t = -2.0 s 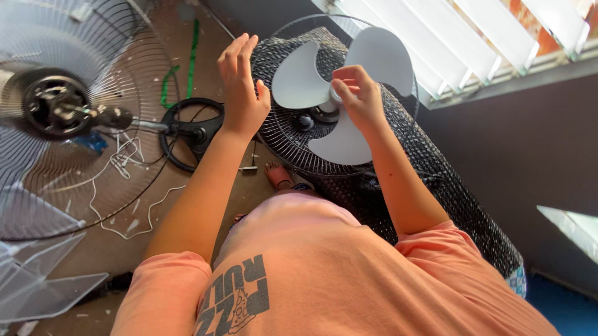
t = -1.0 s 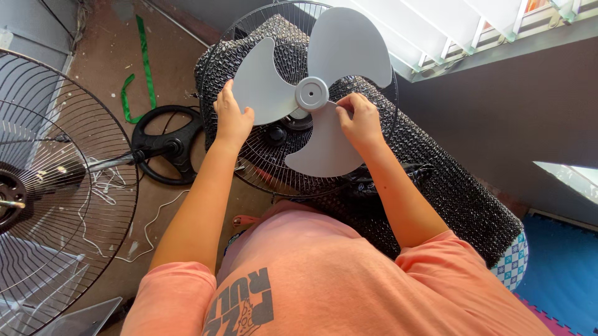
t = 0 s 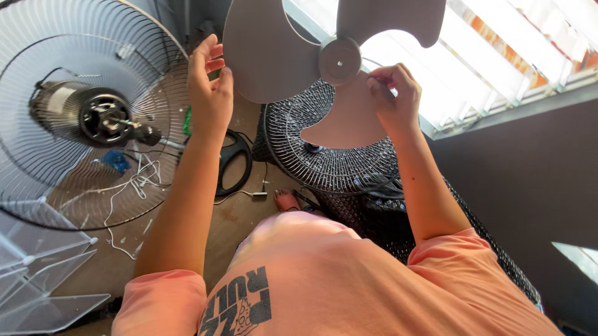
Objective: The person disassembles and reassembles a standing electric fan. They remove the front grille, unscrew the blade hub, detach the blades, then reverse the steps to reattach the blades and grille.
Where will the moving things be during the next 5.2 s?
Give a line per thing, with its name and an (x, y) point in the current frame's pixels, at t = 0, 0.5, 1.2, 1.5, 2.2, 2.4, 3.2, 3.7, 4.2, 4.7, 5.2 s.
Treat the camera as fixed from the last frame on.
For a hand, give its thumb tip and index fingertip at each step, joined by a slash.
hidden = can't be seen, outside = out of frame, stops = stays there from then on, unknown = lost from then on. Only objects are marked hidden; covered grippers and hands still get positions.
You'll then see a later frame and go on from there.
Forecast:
white three-blade fan propeller: (339, 62) (240, 74) (162, 99) (157, 97) (158, 94) (157, 94) (155, 94) (141, 94) (158, 93) stops
left hand: (227, 69)/(215, 37) (140, 116)/(120, 96) (110, 183)/(86, 179) (114, 182)/(91, 178) (116, 179)/(97, 176) (117, 180)/(99, 177) (116, 179)/(101, 177) (112, 178)/(94, 177) (86, 182)/(33, 173) (83, 186)/(33, 169) (94, 187)/(46, 168)
right hand: (373, 83)/(374, 76) (293, 76)/(291, 67) (206, 81)/(202, 78) (196, 79)/(193, 76) (191, 78)/(189, 74) (190, 77)/(188, 75) (188, 78)/(183, 74) (165, 115)/(155, 75) (177, 112)/(167, 71) (182, 114)/(174, 72) (179, 114)/(172, 73)

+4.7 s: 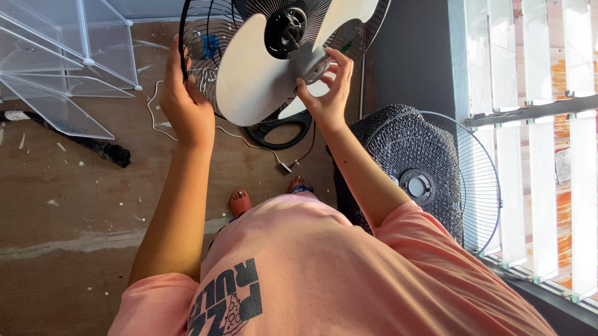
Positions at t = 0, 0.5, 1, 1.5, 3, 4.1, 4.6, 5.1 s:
white three-blade fan propeller: (312, 64) (313, 64) (312, 60) (307, 52) (317, 50) stops
small black blade cap nut: hidden hidden hidden hidden hidden (388, 178) (397, 174) (405, 139)
left hand: (188, 77)/(175, 39) (191, 82)/(178, 42) (191, 80)/(179, 40) (201, 85)/(192, 44) (333, 121)/(352, 88) (372, 161)/(395, 136) (370, 159)/(394, 133) (360, 144)/(382, 112)
right hand: (300, 83)/(328, 50) (297, 81)/(325, 50) (295, 73)/(325, 47) (291, 64)/(319, 39) (383, 143)/(395, 131) (382, 185)/(388, 173) (392, 179)/(402, 169) (395, 140)/(410, 135)

